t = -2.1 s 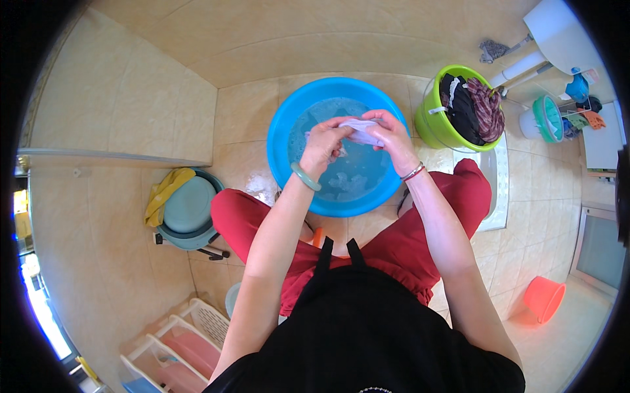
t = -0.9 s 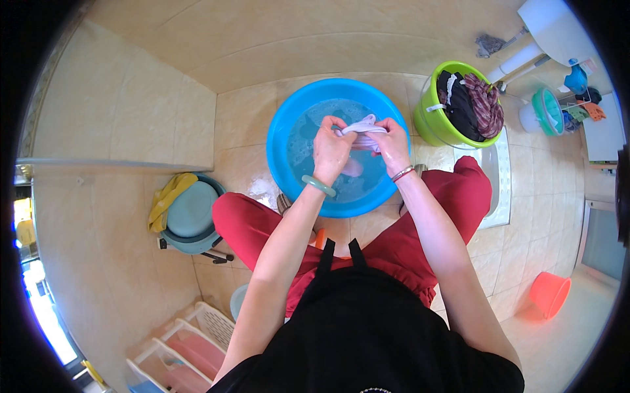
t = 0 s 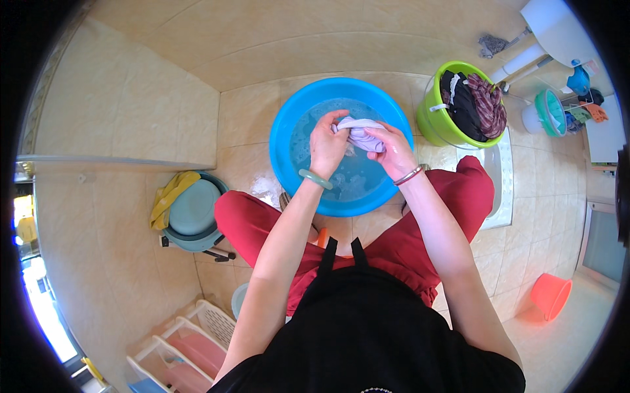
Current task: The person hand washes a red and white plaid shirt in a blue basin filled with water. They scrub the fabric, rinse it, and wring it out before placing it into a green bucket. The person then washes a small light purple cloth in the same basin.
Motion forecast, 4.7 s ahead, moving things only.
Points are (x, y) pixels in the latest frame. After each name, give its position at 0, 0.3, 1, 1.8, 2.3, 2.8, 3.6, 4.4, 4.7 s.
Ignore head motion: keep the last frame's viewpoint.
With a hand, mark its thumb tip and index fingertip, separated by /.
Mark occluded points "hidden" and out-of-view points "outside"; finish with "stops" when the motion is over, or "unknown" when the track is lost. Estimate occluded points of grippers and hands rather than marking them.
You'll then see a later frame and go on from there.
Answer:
small light purple cloth: (362, 136) (360, 135) (364, 113) (364, 151) (369, 137) (365, 132) (356, 136) (365, 146) (360, 126)
left hand: (347, 121)/(348, 118) (347, 125)/(359, 131) (323, 117)/(328, 121) (319, 100)/(347, 99) (352, 120)/(356, 121) (343, 110)/(349, 110) (338, 123)/(336, 112) (353, 121)/(352, 119) (353, 119)/(352, 118)
right hand: (371, 122)/(364, 125) (371, 117)/(364, 124) (421, 93)/(416, 94) (351, 127)/(351, 122) (377, 109)/(375, 120) (368, 122)/(367, 127) (359, 130)/(363, 127) (368, 123)/(367, 128) (372, 121)/(378, 117)

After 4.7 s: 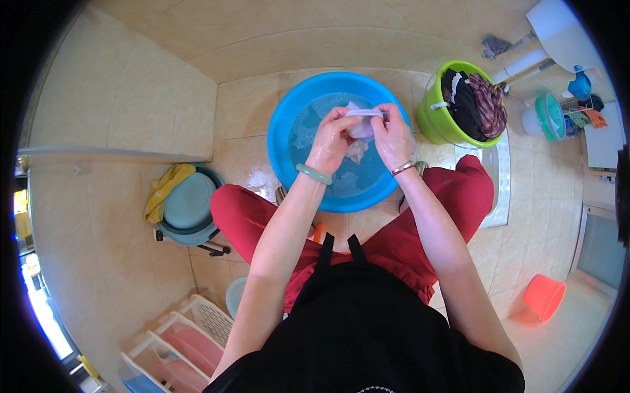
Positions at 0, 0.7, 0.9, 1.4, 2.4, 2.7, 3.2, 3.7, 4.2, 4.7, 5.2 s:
small light purple cloth: (361, 122) (362, 127) (359, 138) (373, 130) (366, 149) (364, 136) (374, 119) (376, 135) (362, 135) (363, 148) (365, 137)
left hand: (355, 115)/(354, 113) (358, 120)/(353, 119) (347, 123)/(342, 120) (366, 132)/(360, 130) (354, 124)/(355, 119) (348, 118)/(365, 118) (331, 117)/(339, 120) (340, 111)/(345, 109) (349, 105)/(362, 130) (349, 114)/(359, 134) (350, 116)/(355, 130)
right hand: (373, 117)/(379, 113) (374, 114)/(377, 115) (365, 125)/(368, 125) (375, 125)/(379, 125) (370, 126)/(377, 131) (373, 114)/(369, 122) (397, 101)/(390, 101) (381, 104)/(374, 104) (355, 102)/(362, 113) (357, 102)/(364, 117) (343, 117)/(353, 130)

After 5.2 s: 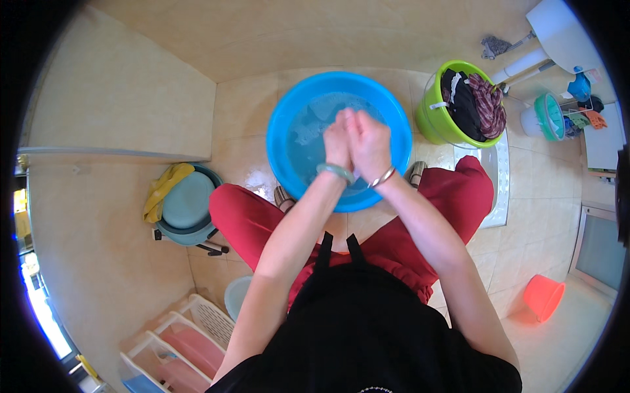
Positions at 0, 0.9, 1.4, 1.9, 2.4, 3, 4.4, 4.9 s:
small light purple cloth: (366, 136) (369, 114) (362, 125) (358, 134) (355, 142) (360, 137) (352, 146) (326, 176)
left hand: (351, 115)/(356, 129) (350, 109)/(355, 115) (349, 100)/(360, 103) (339, 103)/(348, 123) (344, 110)/(352, 126) (331, 111)/(342, 131) (348, 125)/(352, 138) (326, 178)/(322, 168)
right hand: (344, 116)/(354, 129) (386, 109)/(388, 95) (382, 104)/(371, 100) (335, 129)/(344, 137) (355, 109)/(360, 117) (367, 112)/(363, 120) (354, 122)/(357, 130) (336, 180)/(354, 171)

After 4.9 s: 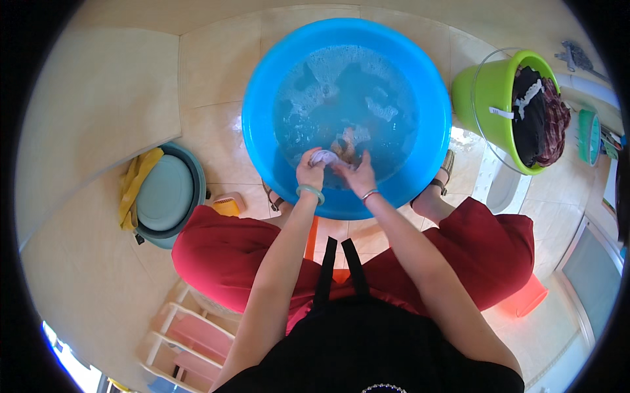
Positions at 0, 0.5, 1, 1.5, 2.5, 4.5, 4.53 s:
small light purple cloth: (326, 157) (346, 159) (347, 142) (349, 127) (354, 141) (362, 150) (368, 156)
left hand: (325, 161)/(320, 147) (347, 136)/(347, 132) (332, 111)/(342, 124) (337, 117)/(329, 108) (337, 112)/(347, 123) (375, 163)/(399, 143) (383, 169)/(402, 153)
right hand: (338, 165)/(362, 149) (345, 156)/(348, 145) (325, 134)/(335, 142) (368, 135)/(371, 123) (358, 115)/(362, 120) (372, 131)/(363, 132) (374, 133)/(363, 134)

